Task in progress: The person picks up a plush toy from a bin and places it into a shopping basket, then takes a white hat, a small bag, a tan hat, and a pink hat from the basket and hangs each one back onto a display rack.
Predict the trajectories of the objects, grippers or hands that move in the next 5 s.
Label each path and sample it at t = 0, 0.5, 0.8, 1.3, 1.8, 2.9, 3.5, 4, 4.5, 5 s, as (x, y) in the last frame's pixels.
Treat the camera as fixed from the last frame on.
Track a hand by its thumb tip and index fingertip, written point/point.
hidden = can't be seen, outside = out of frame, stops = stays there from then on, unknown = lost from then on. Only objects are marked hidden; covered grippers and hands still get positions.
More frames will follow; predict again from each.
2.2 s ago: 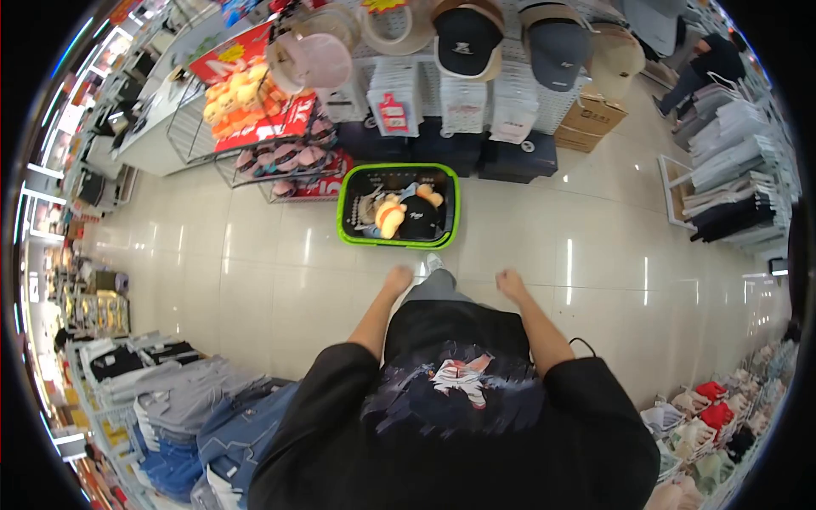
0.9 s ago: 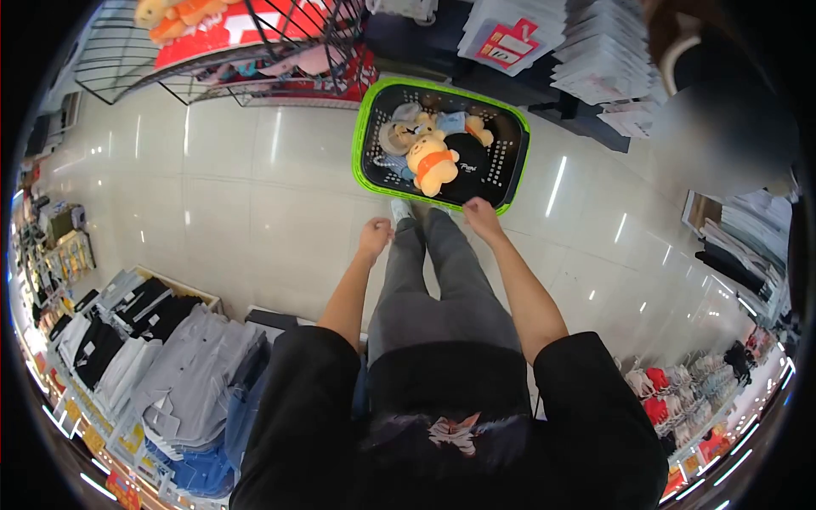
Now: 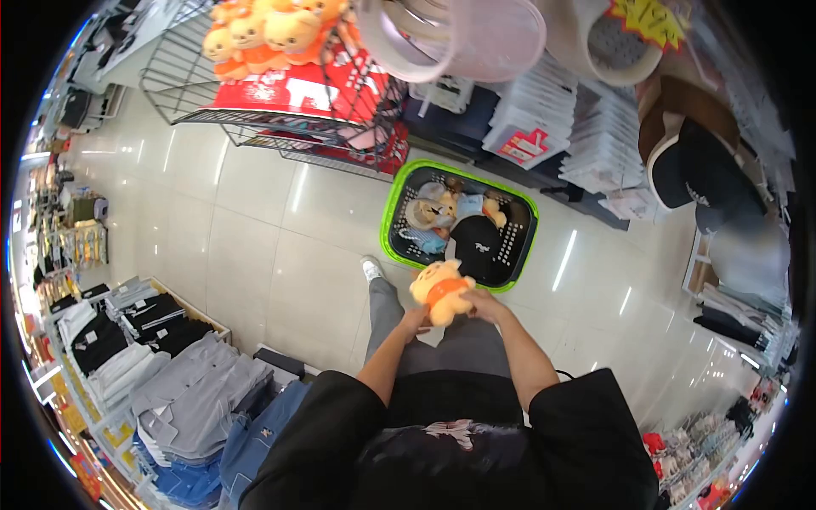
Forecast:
yellow plush toy with orange shirt: (442, 292) (334, 293) (276, 291) (252, 249) (216, 69) (356, 29) (352, 36) stops
left hand: (428, 304)/(432, 311) (309, 308)/(312, 306) (256, 317)/(256, 311) (226, 287)/(225, 279) (174, 105)/(173, 100) (322, 30)/(331, 24) (310, 28)/(339, 46) (310, 42)/(339, 54) (255, 52)/(269, 48) (226, 193)/(235, 184)
right hand: (460, 295)/(459, 297) (351, 334)/(346, 317) (294, 295)/(292, 297) (249, 257)/(253, 250) (207, 70)/(212, 65) (345, 29)/(360, 23) (329, 22)/(368, 25) (331, 32)/(369, 44) (264, 51)/(272, 48) (215, 192)/(219, 188)

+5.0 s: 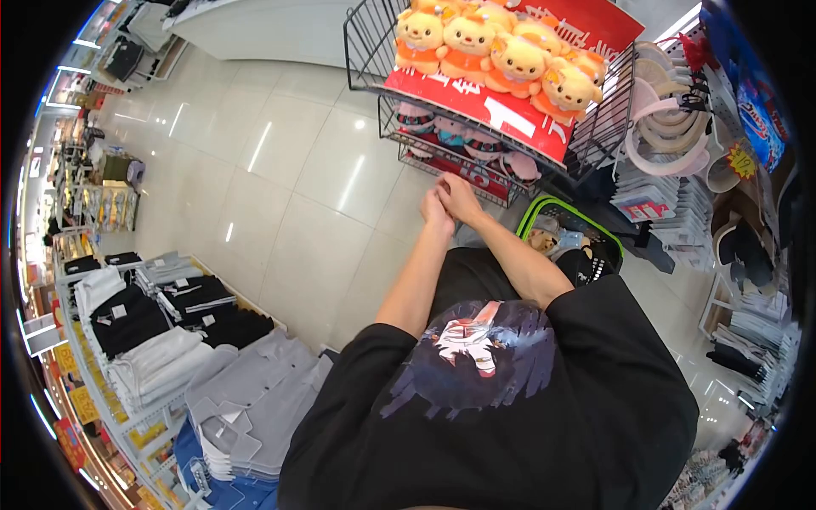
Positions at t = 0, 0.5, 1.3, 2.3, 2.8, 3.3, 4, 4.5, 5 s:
black baseball cap with white lettering: (576, 266) (576, 266) (576, 266) (576, 266) (577, 272) (584, 270) (588, 326) (591, 334) (573, 361)
left hand: (433, 189)/(442, 183) (537, 263)/(541, 264) (585, 331)/(582, 333) (563, 320)/(562, 323) (574, 282)/(564, 279) (578, 280)/(575, 280) (565, 335)/(559, 324) (574, 347)/(580, 332) (571, 374)/(579, 366)
right hand: (440, 187)/(440, 183) (539, 267)/(540, 266) (584, 328)/(584, 329) (568, 322)/(568, 324) (585, 286)/(589, 291) (594, 289)/(588, 293) (624, 307)/(614, 314) (616, 322)/(610, 327) (596, 357)/(589, 357)

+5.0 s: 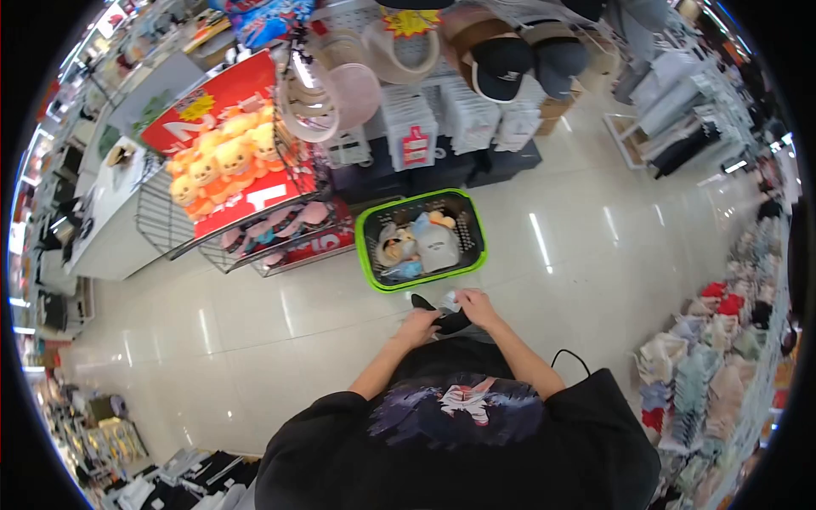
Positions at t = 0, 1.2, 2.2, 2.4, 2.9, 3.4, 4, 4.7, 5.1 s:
black baseball cap with white lettering: (444, 317) (624, 271) (626, 132) (622, 108) (630, 86) (628, 76) (612, 79) (597, 70) (598, 74)
left hand: (438, 331)/(441, 319) (640, 235)/(636, 234) (636, 110)/(633, 107) (611, 46)/(612, 51) (596, 25)/(604, 30) (631, 64)/(622, 60) (616, 72)/(612, 66) (610, 61)/(609, 57) (609, 62)/(607, 59)
right hand: (460, 296)/(460, 301) (656, 224)/(651, 225) (641, 96)/(639, 93) (643, 65)/(633, 65) (673, 61)/(648, 42) (653, 62)/(649, 49) (623, 61)/(622, 56) (613, 55)/(613, 49) (613, 55)/(612, 50)

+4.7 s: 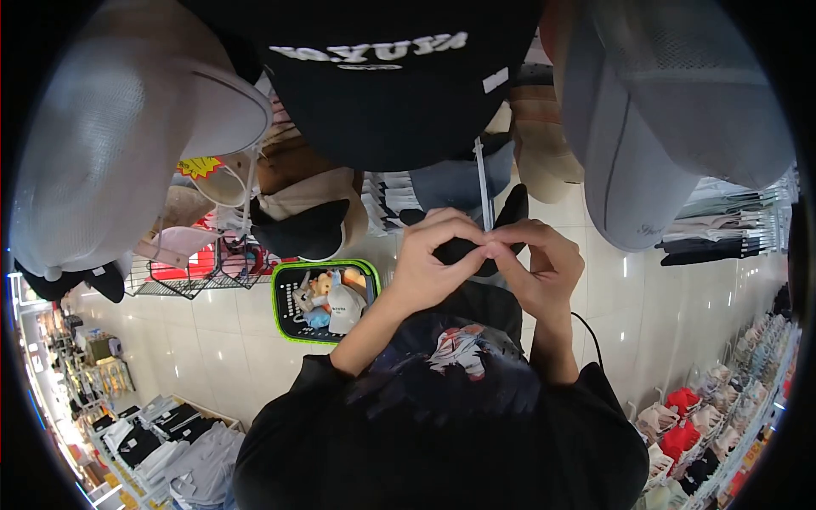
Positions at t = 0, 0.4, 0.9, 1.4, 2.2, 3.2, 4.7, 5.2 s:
black baseball cap with white lettering: (469, 247) (473, 252) (459, 229) (462, 202) (456, 213) (453, 193) stops
left hand: (488, 254)/(487, 244) (484, 255)/(482, 245) (471, 222)/(468, 215) (453, 206)/(438, 175) (438, 230)/(391, 190) (401, 405)/(401, 398) (309, 397)/(314, 394) (290, 328)/(287, 324)
right hand: (494, 247)/(499, 233) (495, 249)/(500, 234) (498, 235)/(494, 190) (465, 221)/(500, 168) (468, 241)/(512, 192) (433, 404)/(434, 394) (313, 394)/(318, 393) (308, 338)/(311, 333)

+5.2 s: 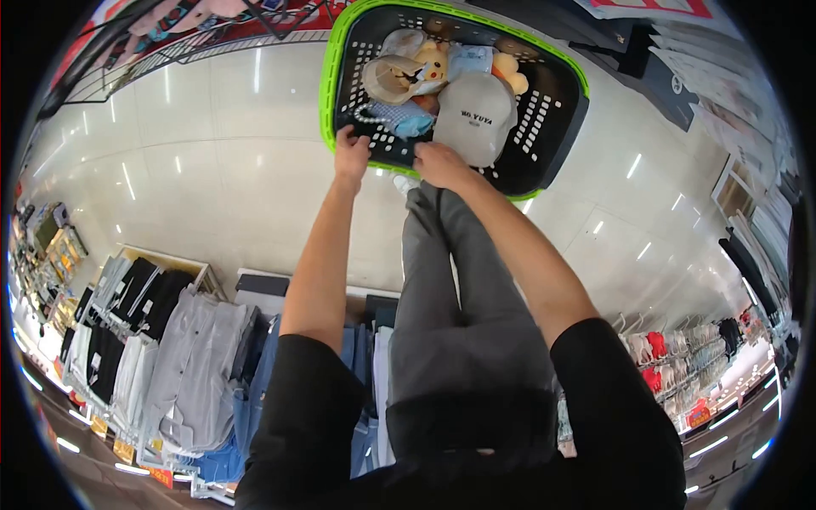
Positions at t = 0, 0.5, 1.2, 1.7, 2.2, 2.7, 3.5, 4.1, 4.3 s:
small blue checkered bag with pearl handle: (404, 119) (406, 118) (400, 284) (429, 385) (317, 509) outside outside outside outside
left hand: (367, 138)/(352, 127) (384, 114)/(386, 112) (301, 320)/(318, 351) (297, 447)/(308, 429) outside outside outside outside outside
right hand: (416, 166)/(419, 156) (431, 171)/(436, 163) (429, 280)/(403, 270) (448, 452)/(424, 424) outside outside outside outside outside

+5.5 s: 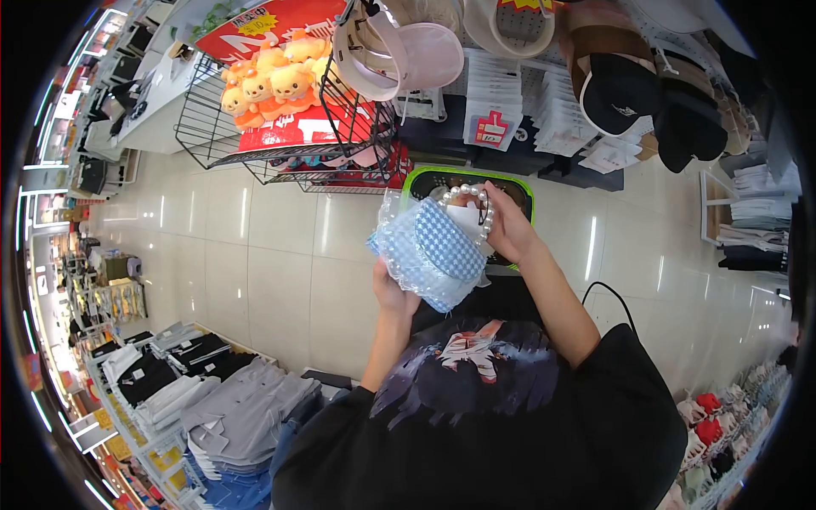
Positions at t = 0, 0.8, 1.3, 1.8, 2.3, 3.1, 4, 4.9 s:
small blue checkered bag with pearl handle: (431, 251) (382, 178) (407, 145) (402, 135) (395, 127) (412, 124) stops
left hand: (376, 257)/(402, 227) (358, 157)/(365, 145) (386, 122)/(386, 118) (395, 134)/(394, 120) (402, 117)/(403, 104) (422, 242)/(424, 243) (435, 277)/(434, 278) (469, 237)/(470, 240)
right hand: (488, 183)/(464, 197) (361, 153)/(372, 151) (394, 122)/(400, 119) (389, 143)/(402, 111) (392, 134)/(403, 105) (482, 253)/(488, 260) (485, 286)/(488, 289) (491, 234)/(489, 237)

